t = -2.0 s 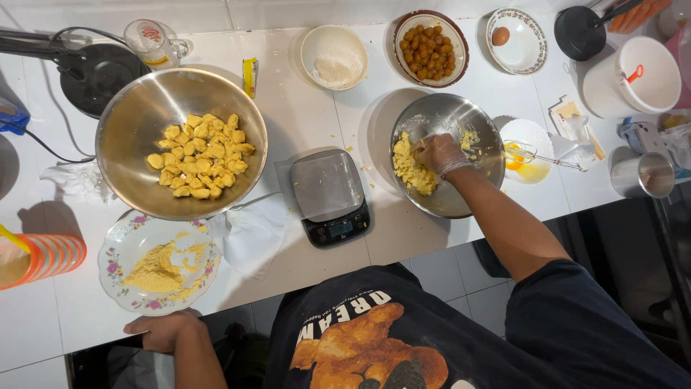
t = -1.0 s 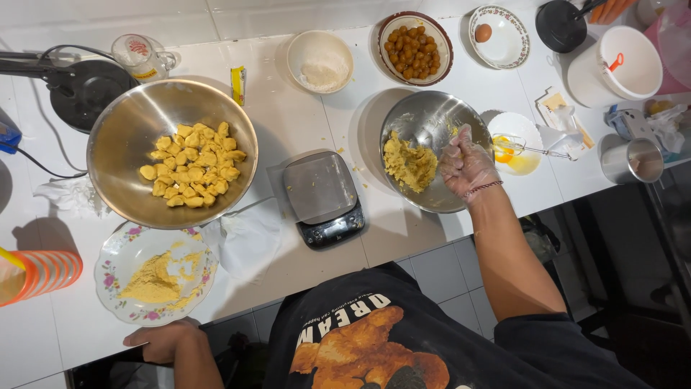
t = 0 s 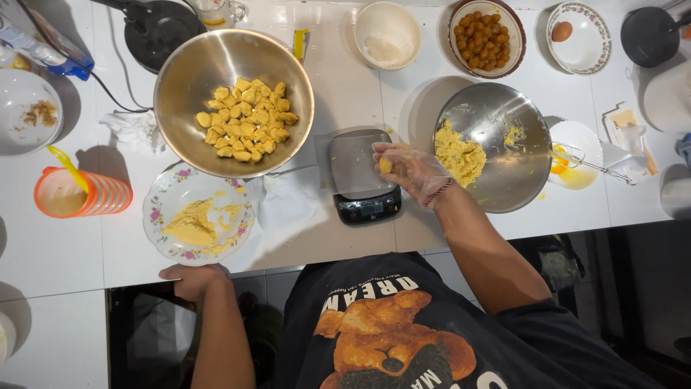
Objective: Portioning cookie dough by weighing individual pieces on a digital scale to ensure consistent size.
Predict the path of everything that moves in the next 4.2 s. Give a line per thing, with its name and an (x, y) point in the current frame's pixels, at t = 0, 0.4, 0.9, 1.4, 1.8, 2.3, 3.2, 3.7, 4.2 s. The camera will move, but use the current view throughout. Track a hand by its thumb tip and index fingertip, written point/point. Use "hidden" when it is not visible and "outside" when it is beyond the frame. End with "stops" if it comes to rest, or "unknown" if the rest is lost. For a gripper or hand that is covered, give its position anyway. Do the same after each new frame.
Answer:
small yellow dough piece: (385, 164) (359, 161) (359, 161) (360, 163) (359, 162) (367, 158) (367, 162) (365, 161) (389, 152)
right hand: (385, 156)/(376, 146) (391, 147)/(386, 138) (366, 166)/(365, 147) (358, 166)/(352, 157) (361, 156)/(362, 149) (376, 154)/(381, 151) (493, 146)/(490, 132) (359, 168)/(362, 145) (391, 150)/(382, 144)

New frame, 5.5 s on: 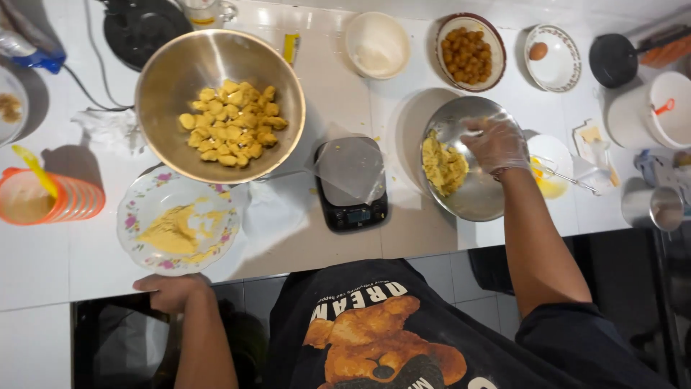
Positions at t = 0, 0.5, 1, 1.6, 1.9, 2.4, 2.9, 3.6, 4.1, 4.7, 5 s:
small yellow dough piece: hidden hidden (446, 127) (415, 142) (398, 150) (370, 163) (357, 161) (357, 161) (357, 161) (356, 165) (360, 169)
right hand: (458, 133)/(460, 117) (429, 157)/(439, 156) (451, 133)/(453, 130) (505, 123)/(500, 156) (490, 120)/(486, 147) (368, 162)/(365, 145) (404, 150)/(400, 137) (469, 148)/(478, 135) (349, 169)/(362, 157) (360, 173)/(364, 169) (435, 151)/(439, 143)

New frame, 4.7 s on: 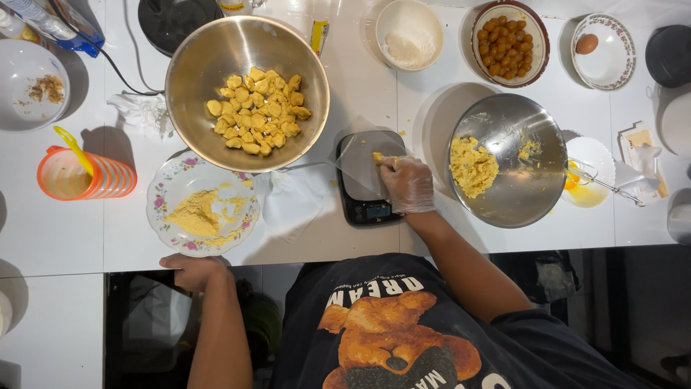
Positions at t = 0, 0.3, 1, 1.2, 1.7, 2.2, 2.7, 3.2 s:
right hand: (382, 165)/(386, 162) (463, 148)/(467, 140) (376, 162)/(381, 147) (373, 166)/(377, 157) (370, 163)/(369, 159) (372, 158)/(373, 160) (511, 125)/(522, 112) (437, 147)/(435, 128)

